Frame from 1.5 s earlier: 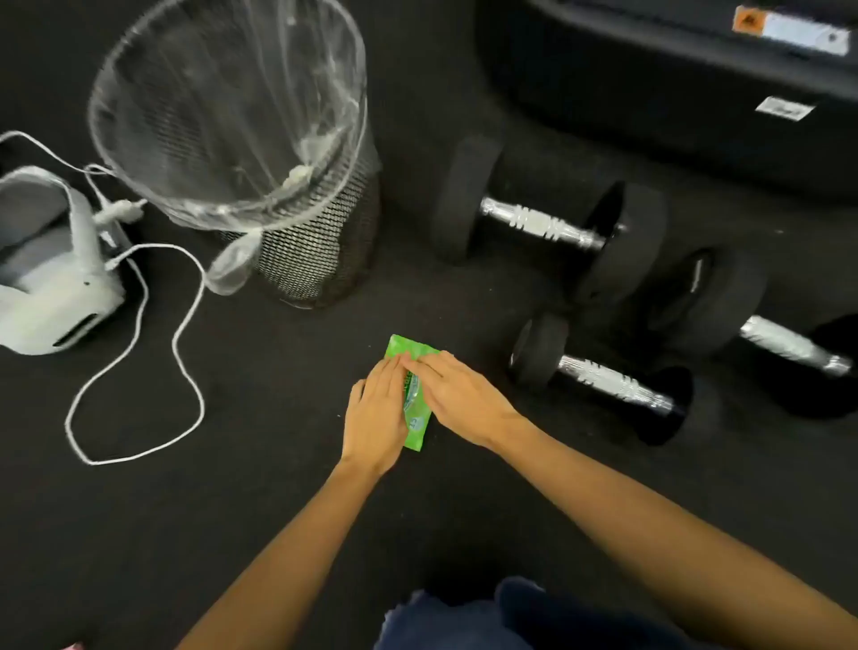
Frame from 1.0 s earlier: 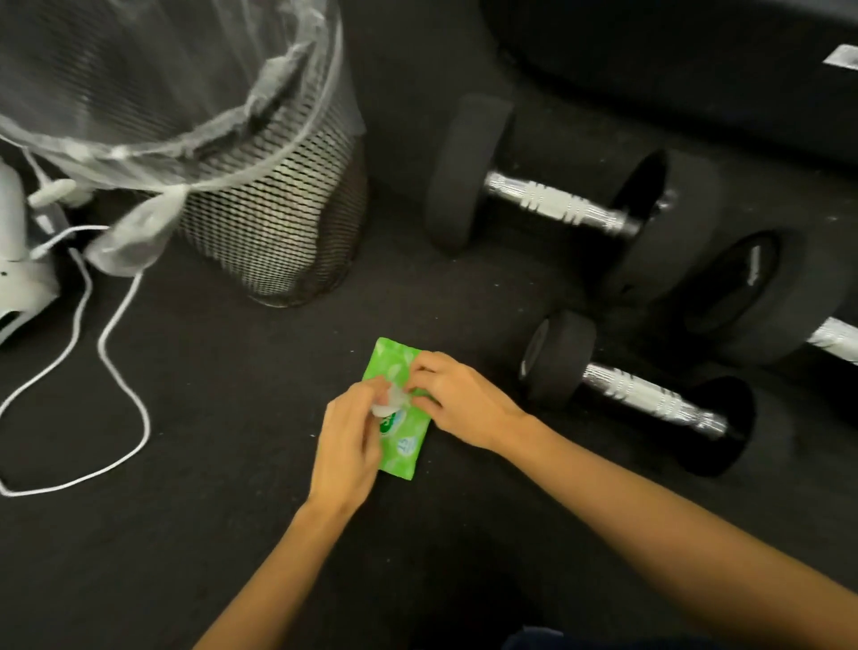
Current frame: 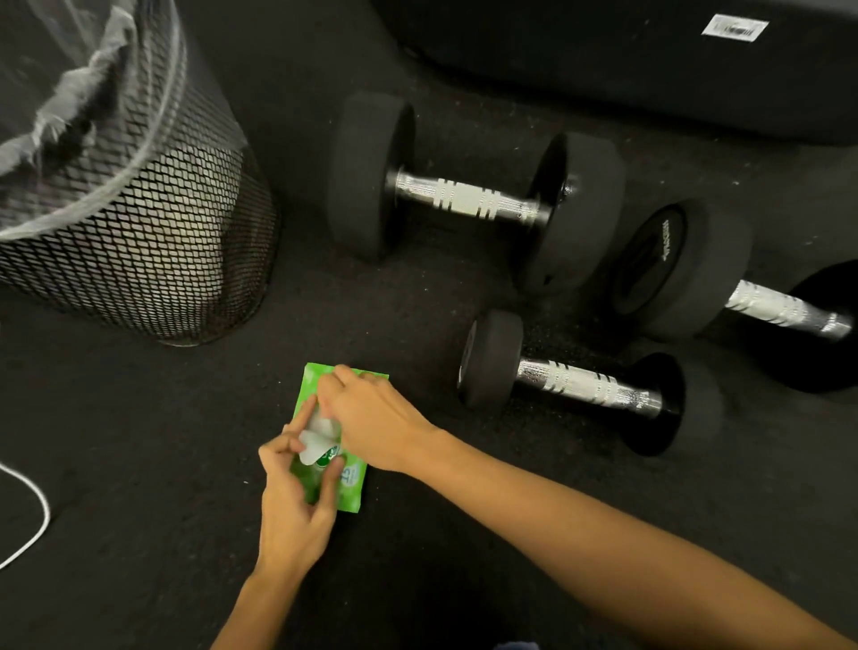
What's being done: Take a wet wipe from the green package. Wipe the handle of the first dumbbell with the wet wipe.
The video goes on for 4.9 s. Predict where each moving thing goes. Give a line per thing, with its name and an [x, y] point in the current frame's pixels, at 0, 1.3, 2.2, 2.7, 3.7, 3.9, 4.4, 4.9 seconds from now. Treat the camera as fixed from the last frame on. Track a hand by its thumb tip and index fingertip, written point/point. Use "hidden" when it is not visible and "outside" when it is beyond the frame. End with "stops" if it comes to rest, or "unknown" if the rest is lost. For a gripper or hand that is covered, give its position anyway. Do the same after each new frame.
white wet wipe: [326, 426] [438, 297] [474, 278] [461, 165] [433, 189] [419, 180] [422, 192] [440, 198]
left hand: [337, 458]/[309, 445] [370, 294]/[357, 273] [469, 257]/[466, 238] [393, 121]/[390, 83] [388, 149]/[387, 95] stops
right hand: [338, 418]/[327, 391] [461, 242]/[457, 264] [494, 254]/[503, 220] [472, 162]/[453, 139] [452, 220]/[440, 156] [430, 210]/[423, 148] [433, 225]/[415, 177] [444, 231]/[429, 180]

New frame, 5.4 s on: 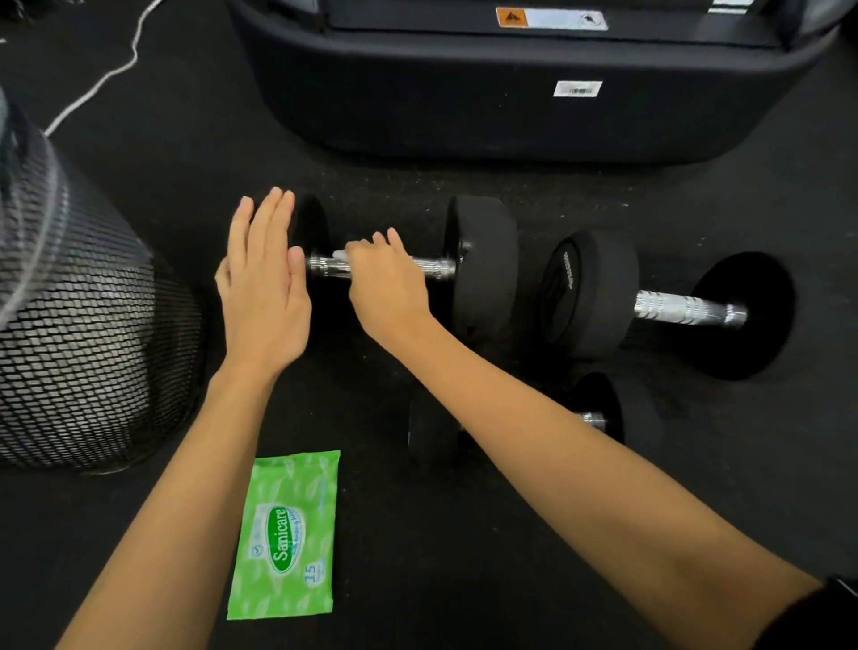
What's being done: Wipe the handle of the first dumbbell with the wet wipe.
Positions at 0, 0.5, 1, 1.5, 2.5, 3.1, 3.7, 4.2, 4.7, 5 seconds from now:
white wet wipe: [349, 256] [344, 223] [330, 263] [338, 265] [330, 263] [339, 260] stops
right hand: [366, 269]/[354, 246] [362, 238]/[345, 207] [355, 274]/[329, 248] [372, 287]/[333, 254] [353, 273]/[324, 243] [359, 269]/[341, 243] [354, 273]/[329, 252] [352, 274]/[328, 242] [354, 268]/[335, 237] [355, 258]/[342, 243]

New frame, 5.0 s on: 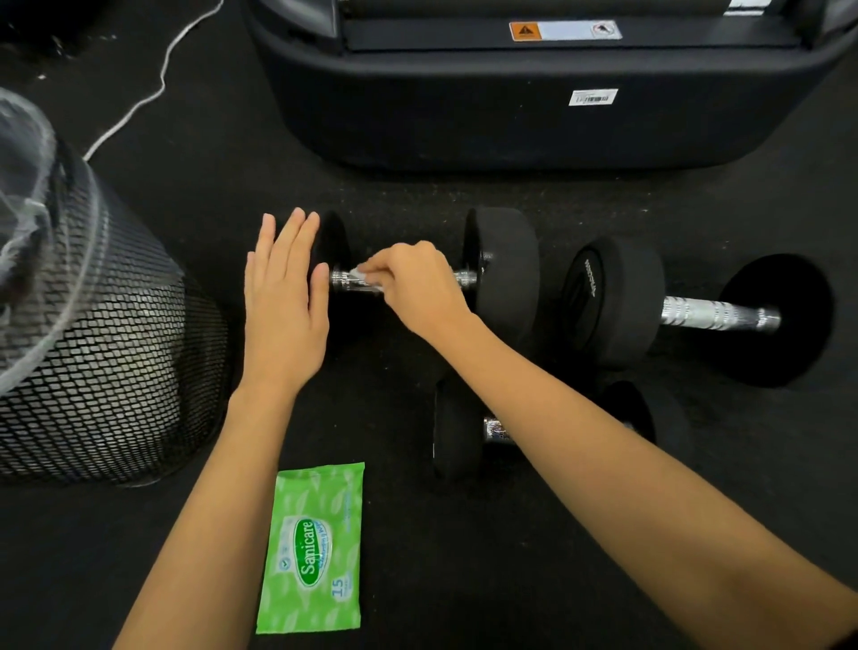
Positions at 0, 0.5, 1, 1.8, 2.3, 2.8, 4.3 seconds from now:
white wet wipe: [363, 277] [361, 268] [359, 267] [364, 267] [384, 274] [381, 277] [445, 281]
left hand: [318, 263]/[308, 215] [318, 261]/[307, 212] [318, 262]/[307, 212] [317, 262]/[304, 213] [318, 263]/[306, 215] [316, 266]/[304, 217] [443, 300]/[448, 271]
right hand: [376, 271]/[363, 257] [362, 266]/[359, 260] [367, 274]/[359, 260] [376, 281]/[368, 266] [405, 287]/[389, 266] [395, 285]/[377, 269] [485, 226]/[508, 193]

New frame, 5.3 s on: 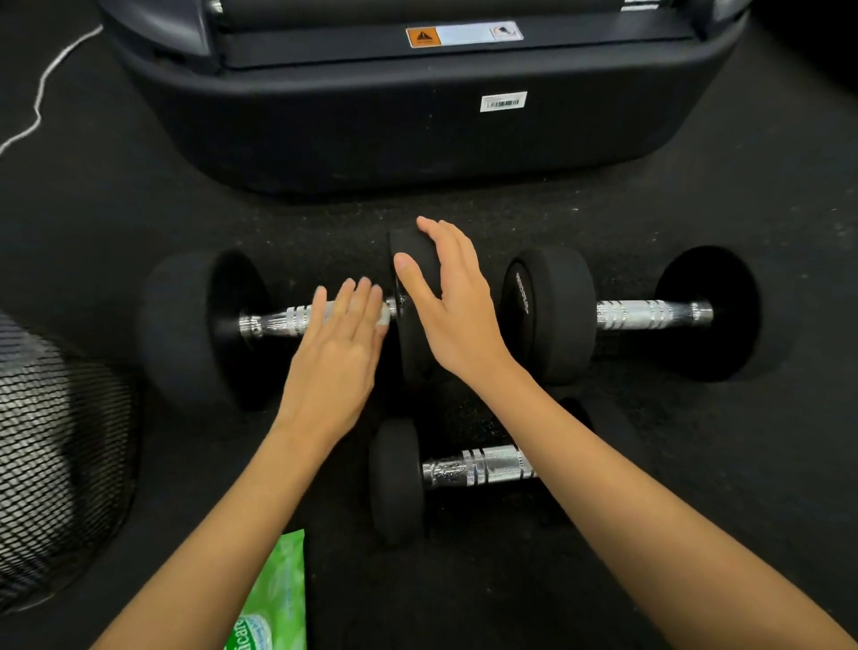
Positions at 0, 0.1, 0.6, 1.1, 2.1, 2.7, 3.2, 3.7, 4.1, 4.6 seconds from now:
white wet wipe: [375, 314] [373, 308] [380, 318] [373, 322] [363, 314] [380, 316] [370, 295] [356, 322] [376, 319] [367, 338]
left hand: [374, 329]/[364, 292] [372, 318]/[362, 284] [373, 332]/[377, 290] [373, 340]/[369, 297] [362, 328]/[367, 287] [375, 336]/[379, 293] [369, 292]/[378, 311] [352, 336]/[359, 298] [379, 338]/[378, 293] [363, 351]/[361, 307]

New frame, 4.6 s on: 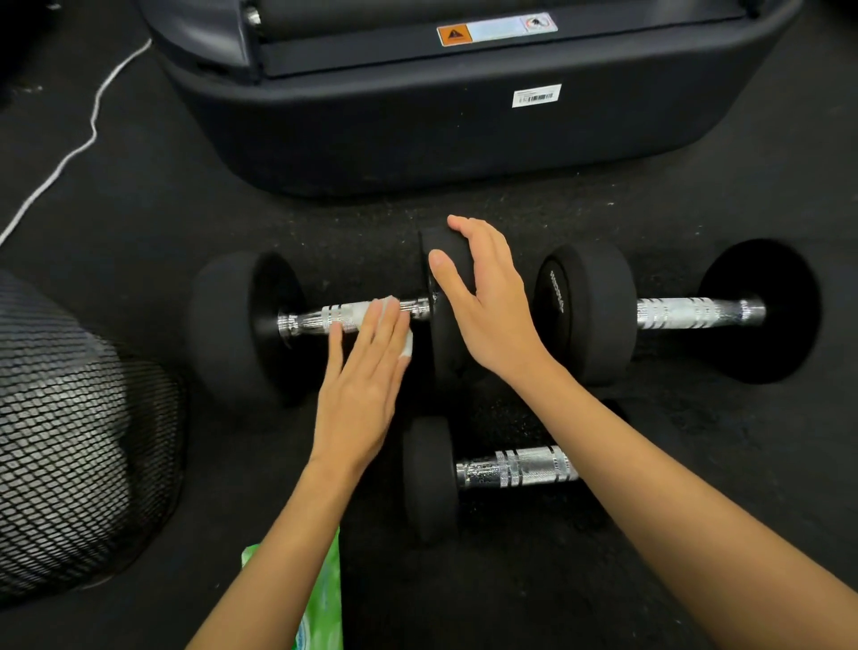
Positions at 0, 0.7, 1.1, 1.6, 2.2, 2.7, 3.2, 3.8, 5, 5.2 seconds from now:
white wet wipe: [399, 338] [375, 312] [388, 318] [414, 302] [390, 317] [380, 303] [414, 295] [388, 319] [311, 304] [291, 321]
left hand: [395, 350]/[393, 307] [378, 320]/[367, 292] [381, 327]/[377, 294] [405, 309]/[408, 302] [381, 316]/[385, 291] [369, 279]/[367, 285] [413, 305]/[416, 303] [371, 330]/[379, 289] [247, 312]/[226, 259] [247, 316]/[229, 264]
right hand: [439, 254]/[451, 220] [439, 252]/[449, 220] [438, 256]/[449, 222] [437, 255]/[448, 220] [437, 254]/[448, 221] [437, 255]/[448, 222] [438, 255]/[449, 222] [438, 255]/[449, 222] [339, 301]/[314, 272] [308, 331]/[285, 307]

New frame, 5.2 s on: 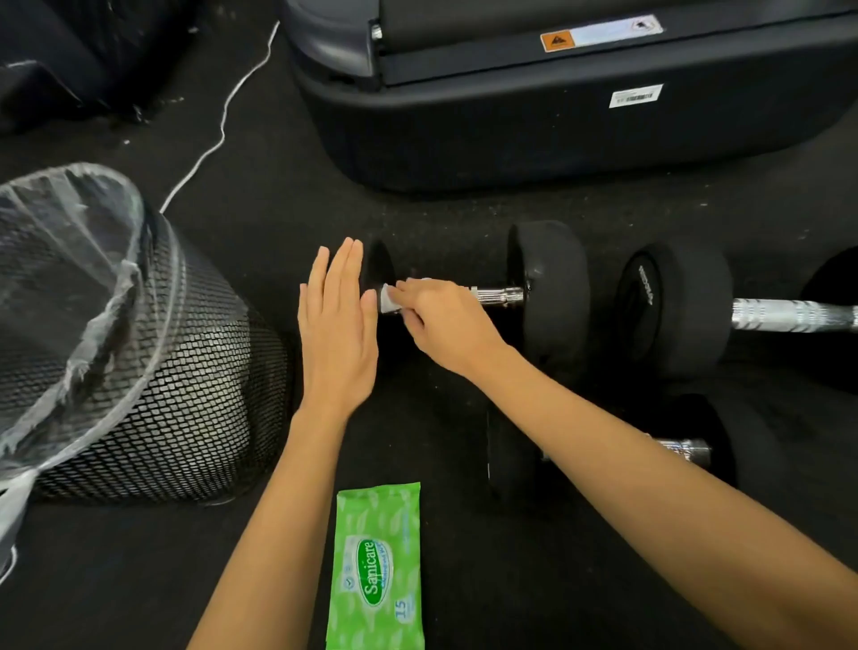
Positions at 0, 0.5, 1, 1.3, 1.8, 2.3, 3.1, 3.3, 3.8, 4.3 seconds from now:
white wet wipe: [393, 298] [412, 301] [408, 319] [412, 305] [424, 295] [399, 306] [450, 290] [468, 288] [462, 290] [460, 285]
right hand: [407, 307]/[388, 286] [437, 315]/[414, 290] [427, 333]/[408, 300] [427, 321]/[417, 289] [443, 300]/[434, 283] [422, 328]/[395, 291] [466, 301]/[462, 283] [471, 318]/[471, 302] [472, 312]/[476, 305] [470, 299]/[469, 296]

